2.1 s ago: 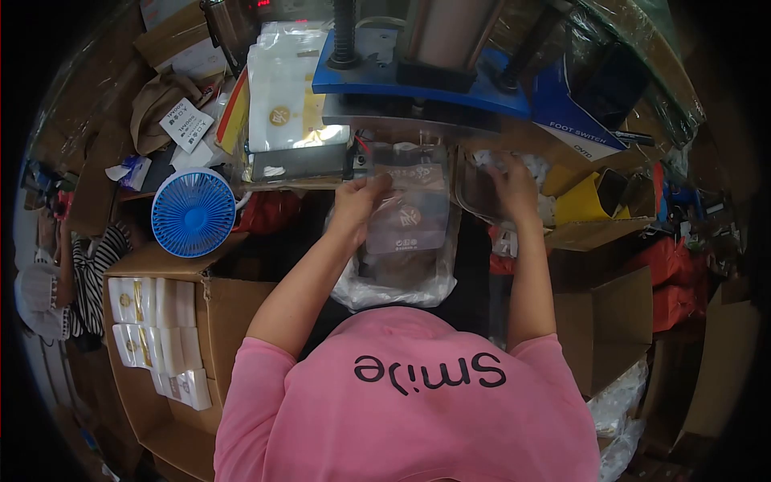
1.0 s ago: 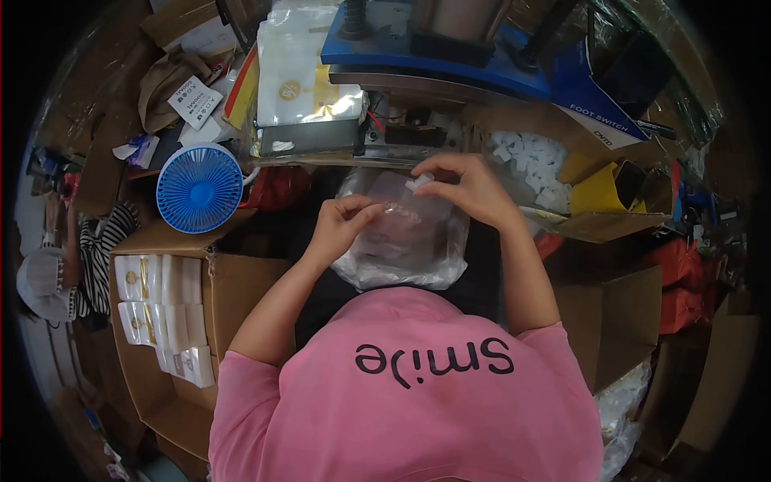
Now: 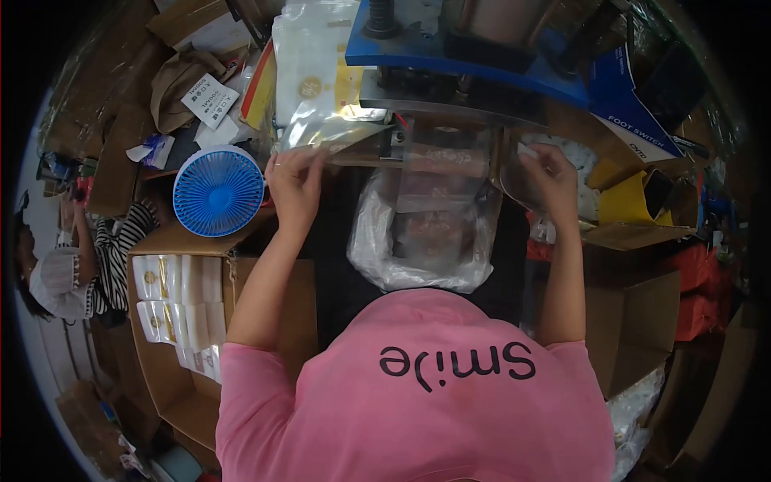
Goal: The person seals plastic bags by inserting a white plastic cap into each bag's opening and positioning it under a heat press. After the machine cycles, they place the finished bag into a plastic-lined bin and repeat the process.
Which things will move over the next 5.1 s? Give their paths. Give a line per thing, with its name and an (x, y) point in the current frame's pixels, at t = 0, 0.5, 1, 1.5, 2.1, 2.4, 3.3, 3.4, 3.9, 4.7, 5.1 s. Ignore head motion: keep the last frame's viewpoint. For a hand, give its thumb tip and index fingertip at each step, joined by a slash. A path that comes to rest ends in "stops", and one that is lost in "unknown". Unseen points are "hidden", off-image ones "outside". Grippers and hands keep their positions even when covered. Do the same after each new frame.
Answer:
clear plastic bag with gold print: (328, 133) (419, 205) (431, 227) (443, 221) (445, 169) (445, 169) hidden hidden hidden hidden hidden
clear plastic bag with gold print: (323, 75) (323, 75) (323, 75) (323, 75) (323, 75) (326, 77) (439, 225) (437, 220) (447, 190) hidden hidden
clear plastic bag with gold print: hidden hidden hidden hidden hidden hidden (330, 92) (330, 92) (330, 92) (437, 223) (447, 192)
white plastic spout cap: (526, 151) (459, 185) (453, 209) (456, 174) hidden hidden hidden hidden hidden hidden hidden
white plastic spout cap: hidden hidden hidden hidden hidden (526, 156) (453, 193) (457, 178) hidden hidden hidden
white plastic spout cap: hidden hidden hidden hidden hidden hidden hidden hidden hidden (446, 198) (449, 126)
left hand: (321, 157)/(320, 152) (386, 207)/(383, 205) (413, 217)/(412, 213) (424, 208)/(426, 209) (385, 121)/(384, 123) (343, 89)/(335, 66) (418, 216)/(415, 217) (423, 210)/(422, 212) (427, 143)/(431, 150) (410, 223)/(406, 222) (436, 166)/(435, 175)
right hand: (525, 159)/(528, 149) (466, 190)/(463, 164) (458, 211)/(457, 197) (462, 178)/(457, 159) (535, 165)/(541, 151) (539, 156)/(540, 146) (450, 202)/(446, 185) (452, 192)/(447, 172) (520, 163)/(522, 149) (452, 200)/(451, 182) (533, 161)/(539, 146)

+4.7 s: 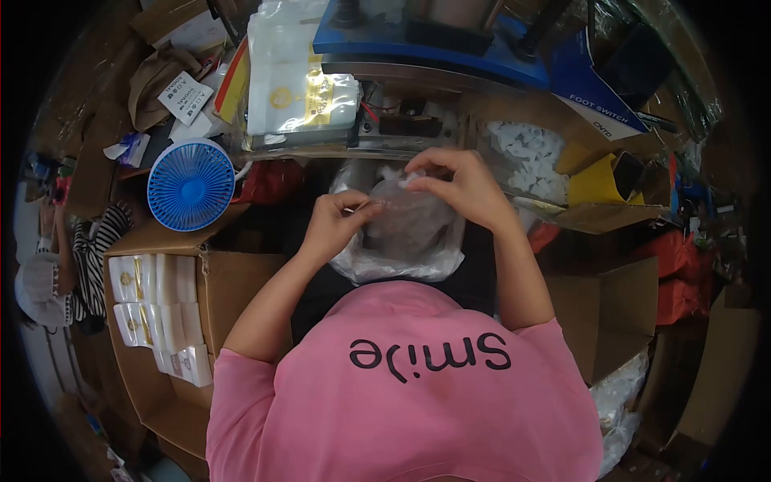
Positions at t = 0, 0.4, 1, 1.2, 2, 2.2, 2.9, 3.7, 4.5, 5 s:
clear plastic bag with gold print: (404, 207) (414, 178) (409, 165) (409, 165) hidden hidden hidden hidden hidden hidden
clear plastic bag with gold print: (299, 86) (299, 86) (305, 112) (316, 123) (415, 173) (416, 175) (415, 176) hidden hidden hidden
clear plastic bag with gold print: hidden hidden hidden (299, 82) (299, 82) (299, 82) (367, 153) (411, 176) (418, 195) hidden
clear plastic bag with gold print: hidden hidden hidden hidden hidden hidden (297, 82) (297, 82) (395, 201) (415, 172)
white plastic spout cap: (411, 181) (415, 114) hidden hidden hidden hidden hidden hidden hidden hidden
white plastic spout cap: hidden hidden hidden hidden hidden hidden (477, 145) hidden (412, 143) hidden
white plastic spout cap: hidden hidden hidden hidden hidden hidden hidden hidden (415, 173) (418, 109)
left hand: (378, 209)/(374, 209) (401, 153)/(402, 163) (315, 152)/(310, 125) (304, 153)/(306, 146) (402, 145)/(403, 157) (398, 143)/(400, 154) (354, 176)/(354, 173) (399, 140)/(401, 148) (371, 205)/(370, 202) (402, 146)/(402, 156)
right hand: (417, 183)/(415, 165) (498, 144)/(504, 131) (487, 162)/(487, 155) (484, 171)/(483, 162) (513, 147)/(522, 135) (517, 158)/(527, 148) (479, 152)/(481, 137) (509, 175)/(514, 163) (419, 180)/(424, 162) (503, 134)/(510, 131)

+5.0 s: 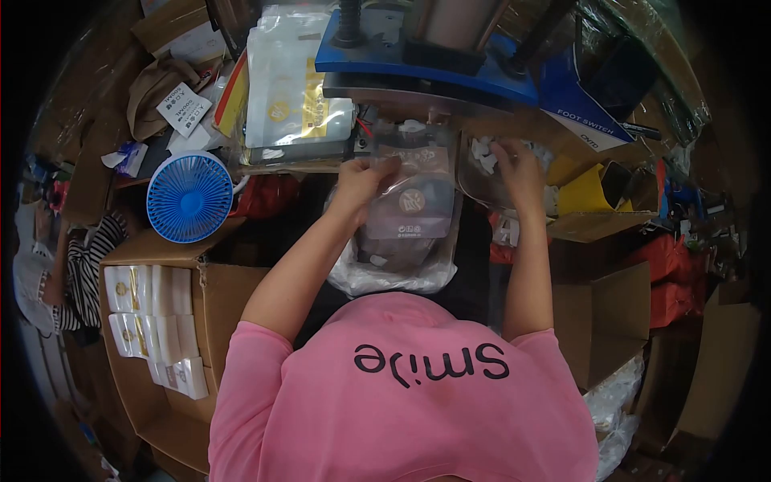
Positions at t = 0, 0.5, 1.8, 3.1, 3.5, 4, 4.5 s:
clear plastic bag with gold print: (296, 98) (300, 119) (401, 184) hidden hidden hidden hidden
clear plastic bag with gold print: hidden hidden (294, 98) (402, 188) (402, 171) hidden hidden
clear plastic bag with gold print: hidden hidden hidden (293, 86) (293, 86) (300, 98) (304, 125)
left hand: (397, 162)/(397, 171) (315, 161)/(308, 140) (339, 135)/(315, 105) (385, 159)/(390, 168) (359, 168)/(368, 167) (312, 147)/(307, 118) (298, 149)/(301, 140)
right hand: (494, 149)/(500, 146) (490, 162)/(494, 153) (475, 155)/(478, 141) (377, 231)/(378, 214) (366, 217)/(360, 210) (444, 260)/(441, 248) (483, 173)/(478, 155)

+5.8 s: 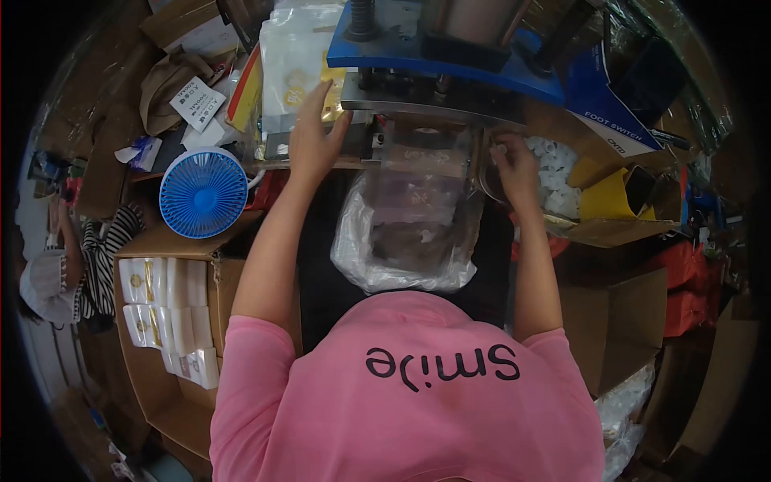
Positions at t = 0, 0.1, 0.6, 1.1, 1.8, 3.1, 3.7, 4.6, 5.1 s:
clear plastic bag with gold print: (308, 84) (309, 92) (397, 189) (426, 189) (427, 177) hidden hidden hidden hidden
clear plastic bag with gold print: hidden hidden (312, 69) (312, 69) (306, 69) (418, 191) (425, 170) hidden hidden
clear plastic bag with gold print: hidden hidden hidden hidden hidden (312, 96) (309, 95) (425, 207) (420, 189)
white plastic spout cap: (498, 149) (500, 149) (439, 177) (429, 125) hidden hidden hidden hidden hidden
white plastic spout cap: hidden hidden hidden hidden (505, 150) (426, 134) hidden hidden hidden
left hand: (348, 110)/(330, 84) (342, 142)/(322, 109) (383, 204)/(381, 201) (414, 164)/(414, 175) (329, 67)/(322, 46) (411, 178)/(410, 187) (347, 141)/(331, 118) (409, 201)/(407, 205) (408, 156)/(409, 160)
right hand: (494, 150)/(499, 144) (499, 151)/(503, 143) (448, 183)/(444, 164) (514, 156)/(518, 138) (507, 155)/(511, 140) (471, 162)/(480, 137) (515, 164)/(517, 152) (444, 169)/(439, 158) (530, 164)/(538, 151)

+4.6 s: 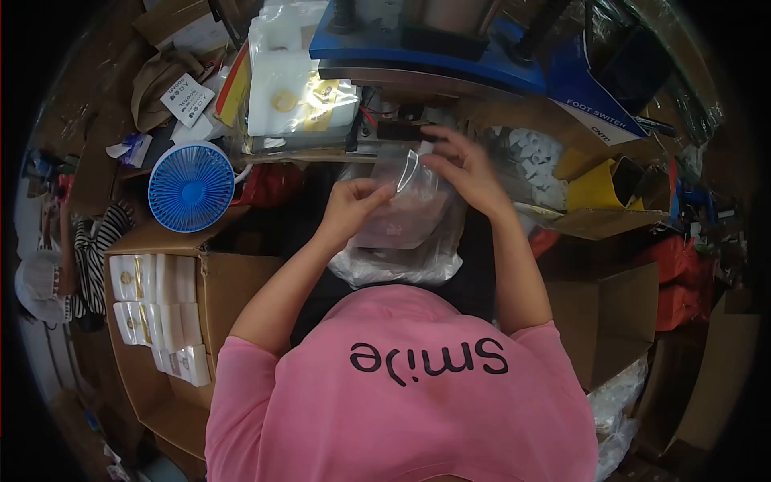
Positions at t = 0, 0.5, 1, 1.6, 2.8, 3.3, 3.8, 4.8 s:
clear plastic bag with gold print: (407, 196) (403, 179) (398, 167) hidden hidden hidden hidden hidden
clear plastic bag with gold print: (300, 92) (300, 92) (306, 140) (397, 184) (401, 188) hidden hidden hidden
clear plastic bag with gold print: hidden hidden (298, 91) (298, 91) (215, 92) (357, 158) (403, 182) (403, 173)
clear plastic bag with gold print: hidden hidden hidden hidden hidden (292, 100) (292, 100) (340, 150)
white plastic spout cap: hidden hidden (511, 136) (413, 137) (405, 153) hidden hidden hidden
white plastic spout cap: hidden hidden hidden hidden (463, 146) (458, 148) (413, 130) hidden
left hand: (393, 191)/(391, 196) (392, 147)/(393, 152) (310, 161)/(311, 157) (388, 183)/(387, 188) (201, 113)/(196, 101) (346, 177)/(348, 174) (393, 173)/(394, 182) (335, 175)/(334, 174)
right hand: (427, 159)/(422, 149) (515, 156)/(524, 143) (506, 149)/(511, 147) (441, 149)/(444, 133) (457, 153)/(464, 140) (455, 158)/(462, 142) (457, 150)/(469, 128) (493, 153)/(494, 135)

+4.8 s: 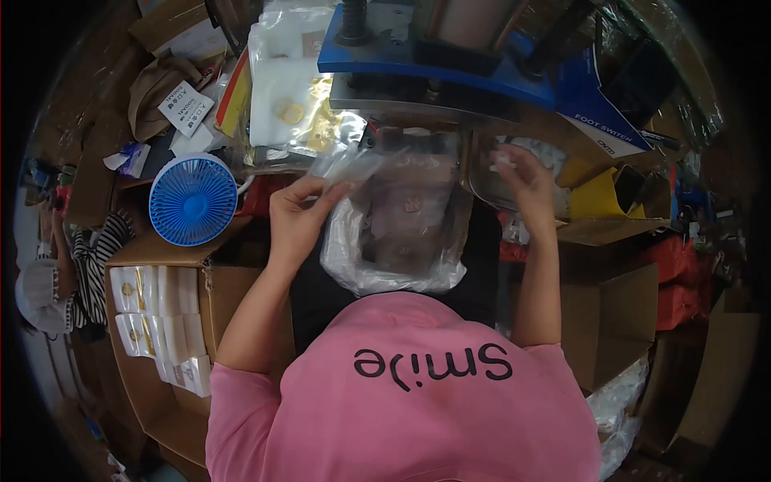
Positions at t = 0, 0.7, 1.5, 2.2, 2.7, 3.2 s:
clear plastic bag with gold print: (349, 166) (415, 196) (369, 232) (452, 240) (397, 246) (399, 247)
white plastic spout cap: (500, 160) (411, 122) (421, 124) (430, 125) stops
left hand: (342, 189)/(341, 188) (403, 163)/(404, 171) (352, 212)/(358, 221) (448, 213)/(443, 219) (379, 213)/(382, 219) (379, 220)/(383, 223)
right hand: (498, 165)/(500, 146) (524, 168)/(534, 165) (514, 175)/(519, 167) (510, 180)/(513, 173) (470, 143)/(448, 127) (449, 133)/(438, 117)

